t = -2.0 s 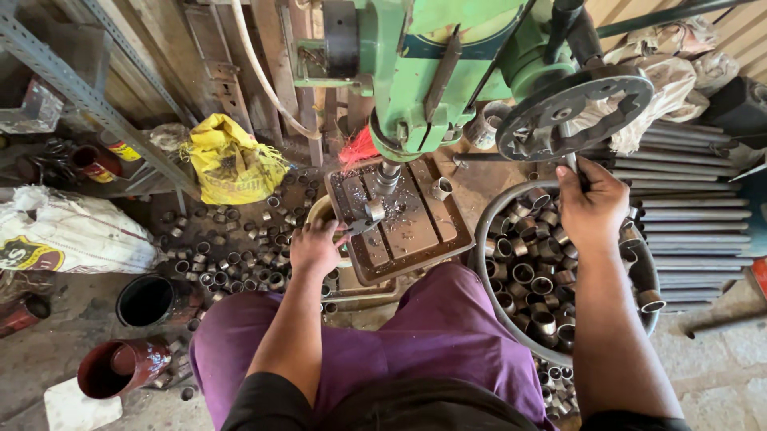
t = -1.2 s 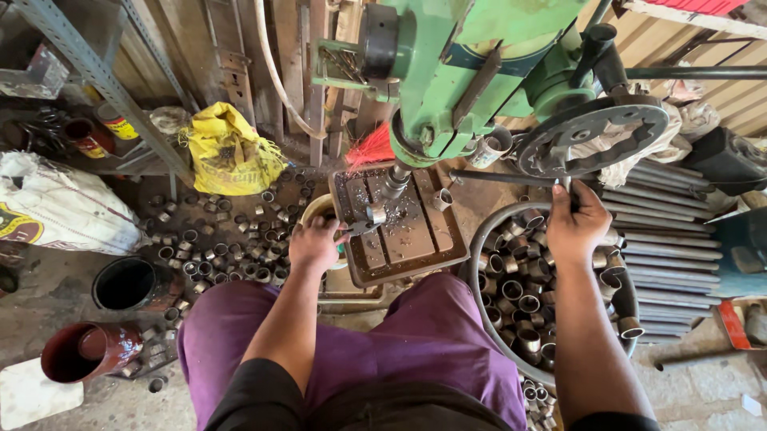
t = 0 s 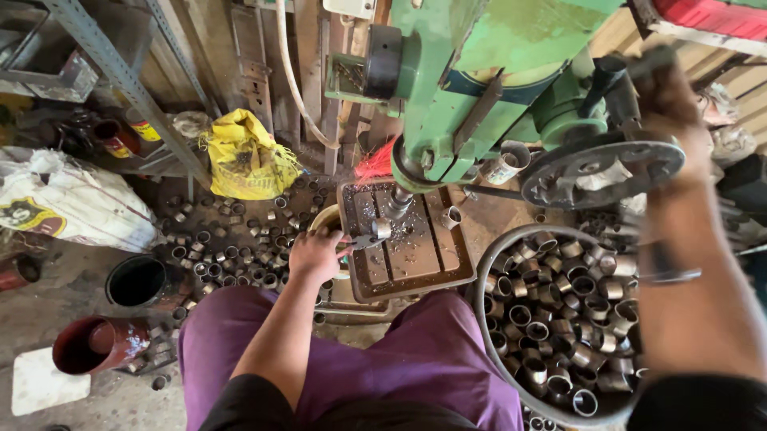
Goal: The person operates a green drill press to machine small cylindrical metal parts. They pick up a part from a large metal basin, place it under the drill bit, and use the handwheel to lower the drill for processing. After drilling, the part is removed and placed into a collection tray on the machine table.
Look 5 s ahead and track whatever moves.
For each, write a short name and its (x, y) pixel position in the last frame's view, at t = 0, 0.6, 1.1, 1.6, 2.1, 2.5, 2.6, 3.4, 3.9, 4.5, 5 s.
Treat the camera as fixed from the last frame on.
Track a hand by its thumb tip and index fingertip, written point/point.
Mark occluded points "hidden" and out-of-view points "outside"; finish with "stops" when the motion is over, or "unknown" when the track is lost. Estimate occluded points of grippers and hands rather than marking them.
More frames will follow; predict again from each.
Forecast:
red-handled pliers: (360, 243) (359, 245) (359, 245) (360, 244) (345, 244) (322, 250) (307, 251) (371, 282) (408, 296) (401, 302) (364, 259)
drill press feed handle with black knobs: (629, 120) (599, 203) (591, 201) (620, 211) (646, 233) (668, 208) stops
small metal sleeve: (381, 227) (379, 233) (379, 233) (381, 232) (369, 228) (343, 235) (330, 234) hidden hidden hidden hidden
small metal sleeve: hidden hidden hidden hidden hidden hidden hidden (518, 304) (456, 286) (438, 294) (386, 245)
left hand: (347, 249)/(340, 238) (347, 254)/(338, 242) (346, 254)/(340, 244) (348, 253)/(337, 246) (336, 255)/(324, 245) (302, 272)/(303, 256) (288, 275)/(285, 262) (340, 307)/(352, 298) (364, 323)/(377, 303) (364, 325)/(384, 318) (343, 272)/(341, 258)
right hand: (672, 76)/(659, 74) (601, 199)/(594, 198) (595, 205)/(593, 210) (618, 241)/(646, 215) (687, 293)/outside (543, 307)/(558, 301) (521, 310)/(546, 302) (527, 305)/(526, 294) (460, 305)/(464, 268) (445, 317)/(438, 285) (519, 275)/(523, 254)

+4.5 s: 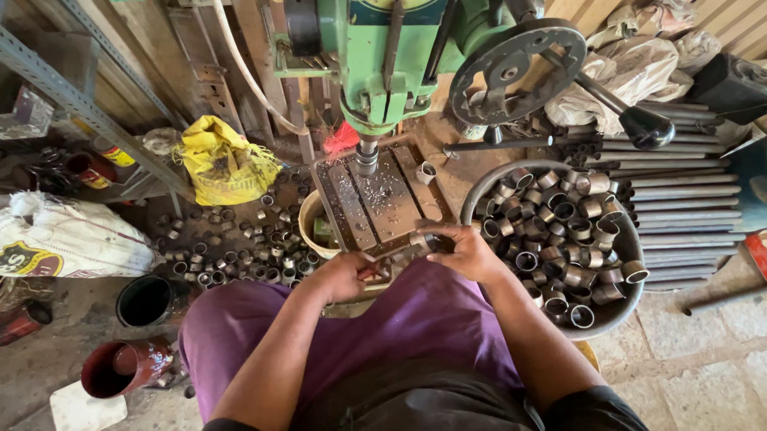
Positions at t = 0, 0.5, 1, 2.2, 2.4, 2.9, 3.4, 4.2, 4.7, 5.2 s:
red-handled pliers: (389, 256) (349, 227) (345, 214) stops
drill press feed handle with black knobs: (603, 96) (603, 96) (631, 101) (542, 122) (541, 126) (532, 125) (527, 125) (515, 129) (544, 43) (553, 118)
small metal sleeve: (421, 241) (367, 210) (363, 198) stops
left hand: (358, 284)/(377, 275) (331, 243)/(328, 230) (335, 225)/(326, 215) stops
right hand: (430, 260)/(417, 230) (485, 200)/(485, 179) (579, 109)/(588, 93) (533, 139)/(540, 127) (535, 144)/(542, 130) (526, 144)/(527, 133) (520, 142)/(524, 131) (527, 109)/(508, 118) outside (537, 148)/(535, 137)

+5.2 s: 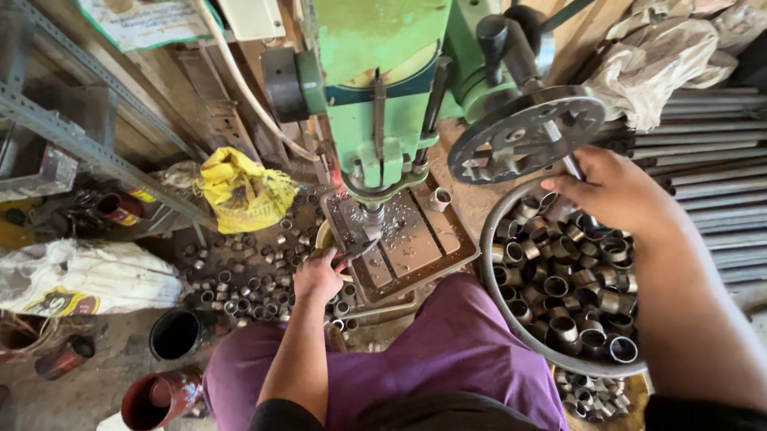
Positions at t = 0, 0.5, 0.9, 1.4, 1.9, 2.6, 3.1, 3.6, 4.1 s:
red-handled pliers: (357, 250) (356, 250) (357, 252) (350, 252) (312, 265) (314, 271) (403, 289) (388, 281) (354, 256)
drill press feed handle with black knobs: (563, 150) (549, 158) (563, 155) (611, 144) (611, 144) (611, 144) (611, 144) (611, 144) (603, 144)
small metal sleeve: (373, 231) (370, 232) (372, 234) (366, 232) (326, 245) hidden hidden hidden hidden
small metal sleeve: hidden hidden hidden hidden hidden (507, 239) (442, 264) (412, 263) (371, 236)
left hand: (346, 260)/(336, 252) (342, 263)/(333, 255) (344, 264)/(335, 254) (342, 266)/(330, 257) (295, 291)/(296, 276) (300, 313)/(309, 294) (373, 313)/(384, 297) (367, 298)/(367, 284) (348, 267)/(337, 259)
right hand: (548, 187)/(544, 174) (546, 183)/(545, 181) (581, 187)/(595, 162) (641, 243)/outside (506, 248)/(516, 231) (526, 231)/(507, 228) (446, 271)/(441, 245) (427, 268)/(430, 238) (599, 222)/(601, 201)

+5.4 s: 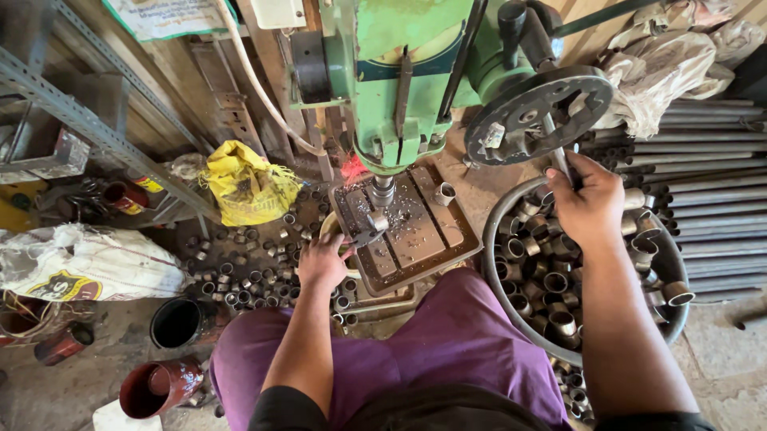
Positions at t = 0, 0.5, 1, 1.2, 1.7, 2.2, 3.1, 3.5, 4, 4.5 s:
drill press feed handle with black knobs: (557, 150) (553, 152) (547, 154) (546, 152) (539, 151) (556, 54) (568, 143) (561, 159) (623, 139) (623, 139)
left hand: (353, 250)/(342, 242) (355, 250)/(342, 244) (352, 248)/(340, 239) (353, 249)/(340, 243) (351, 250)/(342, 244) (353, 250)/(345, 239) (355, 253)/(342, 240) (351, 252)/(343, 245) (350, 253)/(343, 247) (338, 264)/(335, 249)
right hand: (550, 173)/(554, 153) (549, 175)/(554, 161) (542, 170)/(550, 156) (542, 170)/(549, 154) (530, 172)/(531, 168) outside (560, 167)/(562, 167) (552, 172)/(547, 159) (687, 203)/outside (614, 227)/(623, 211)

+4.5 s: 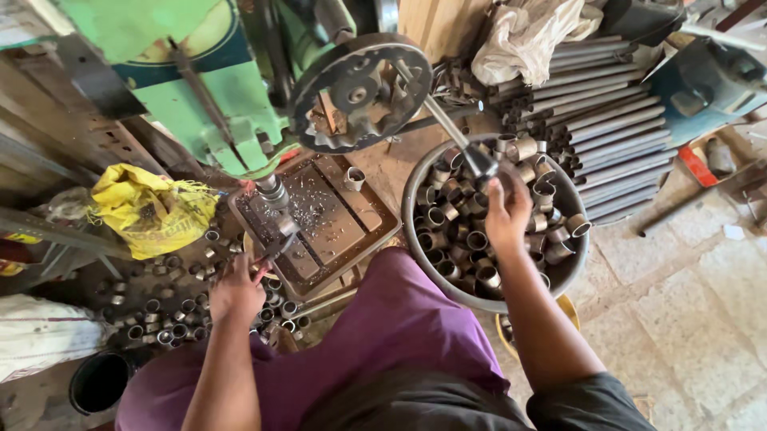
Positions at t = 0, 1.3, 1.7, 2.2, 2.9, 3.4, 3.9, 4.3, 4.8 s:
red-handled pliers: (273, 250) (331, 270) (328, 272) (292, 262) (278, 246) stops
drill press feed handle with black knobs: (449, 126) (449, 126) (449, 126) (449, 126) (433, 111) (433, 121) (419, 117) stops
small metal sleeve: hidden (360, 240) (346, 244) (305, 241) (291, 225) stops
left hand: (255, 279)/(250, 264) (295, 312)/(307, 294) (299, 313)/(307, 291) (273, 290)/(265, 270) (273, 258)/(261, 253) stops
right hand: (494, 180)/(500, 162) (369, 257)/(357, 227) (354, 261)/(341, 228) (358, 242)/(351, 208) (440, 132)/(438, 106) (426, 140)/(430, 114) (418, 138)/(420, 120) stops

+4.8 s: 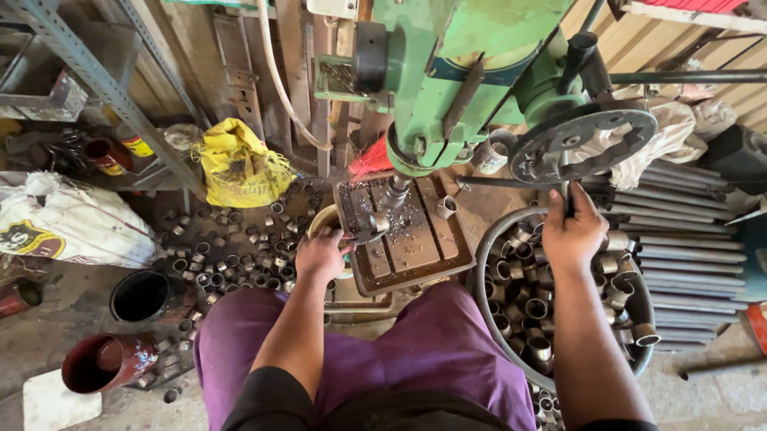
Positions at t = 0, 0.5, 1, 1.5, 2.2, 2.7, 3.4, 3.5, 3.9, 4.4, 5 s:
red-handled pliers: (361, 237) (362, 237) (364, 236) (362, 236) (358, 235) (359, 238) (357, 241) (353, 243) (302, 252) (296, 257) (337, 254)
drill press feed handle with black knobs: (566, 174) (562, 174) (563, 169) (592, 101) (579, 179) (558, 186) (631, 178) stops
small metal sleeve: (380, 221) (381, 222) (383, 220) (380, 222) (377, 222) (379, 223) (374, 223) (370, 225) (321, 231) hidden hidden
left hand: (351, 245)/(344, 238) (353, 245)/(344, 237) (353, 248)/(346, 238) (346, 249)/(341, 236) (347, 245)/(339, 236) (351, 245)/(344, 238) (347, 254)/(335, 245) (337, 259)/(330, 246) (295, 270)/(293, 259) (285, 286)/(295, 273) (319, 279)/(320, 273)
right hand: (557, 191)/(566, 180) (554, 188)/(563, 177) (570, 166)/(549, 169) (603, 64)/(592, 41) (562, 189)/(563, 181) (542, 187)/(542, 184) (677, 271)/outside (656, 267)/(702, 252) (511, 262)/(511, 252) (498, 246)/(509, 232) (500, 260)/(502, 256)

